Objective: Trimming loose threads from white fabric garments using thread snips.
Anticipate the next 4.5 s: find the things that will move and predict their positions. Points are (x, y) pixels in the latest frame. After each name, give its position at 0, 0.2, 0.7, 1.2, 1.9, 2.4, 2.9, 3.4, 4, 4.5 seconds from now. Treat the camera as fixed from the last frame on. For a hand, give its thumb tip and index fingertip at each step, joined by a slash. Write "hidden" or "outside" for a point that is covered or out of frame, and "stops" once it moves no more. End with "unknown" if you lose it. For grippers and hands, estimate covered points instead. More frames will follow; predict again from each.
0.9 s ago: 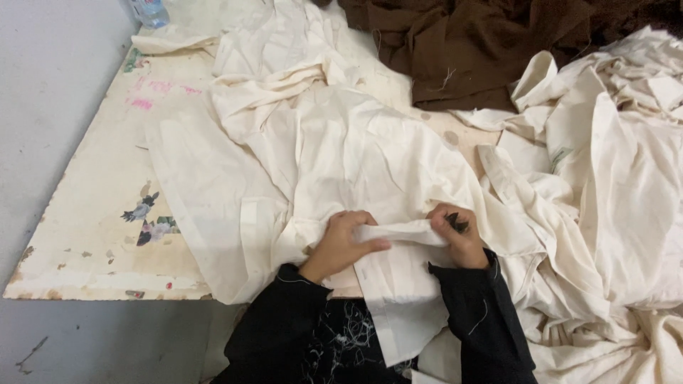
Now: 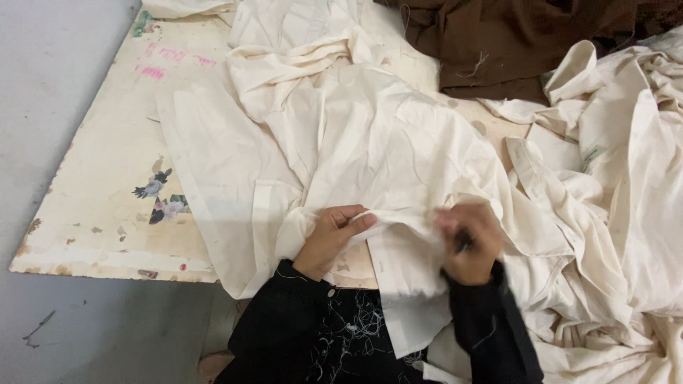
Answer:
white fabric shirt: (357, 165) (357, 167) (351, 163) (352, 182) (351, 188) (340, 182) (347, 180) (350, 188) (369, 194) (342, 188)
black thread snips: (461, 241) (406, 254) (420, 229) (442, 253) (474, 268) (478, 261) (470, 259) (472, 266) (528, 277) (442, 268)
left hand: (379, 216)/(380, 218) (380, 219)/(381, 224) (364, 208)/(373, 214) (225, 220)/(197, 202) (191, 212)/(191, 203) (226, 229)/(216, 228) (308, 252)/(302, 233) (289, 244)/(290, 247) (285, 266)/(300, 280) (326, 249)/(299, 213)
right hand: (437, 210)/(439, 210) (385, 227)/(392, 217) (387, 234)/(388, 205) (427, 250)/(430, 213) (451, 264)/(456, 260) (465, 257)/(461, 247) (463, 262)/(459, 244) (456, 258)/(458, 253) (500, 262)/(497, 263) (419, 260)/(415, 254)

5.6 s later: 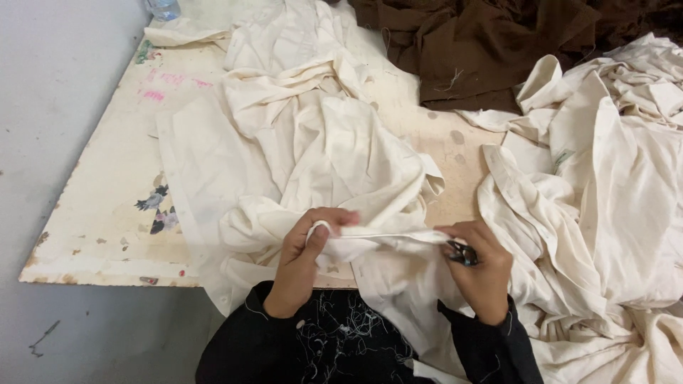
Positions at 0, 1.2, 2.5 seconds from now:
white fabric shirt: (326, 181) (306, 149) (313, 148)
black thread snips: (460, 253) (413, 164) (430, 182)
left hand: (323, 224)/(341, 234) (372, 174)/(363, 172) (353, 188)/(337, 186)
right hand: (444, 241)/(440, 229) (387, 171)/(387, 170) (415, 164)/(407, 172)

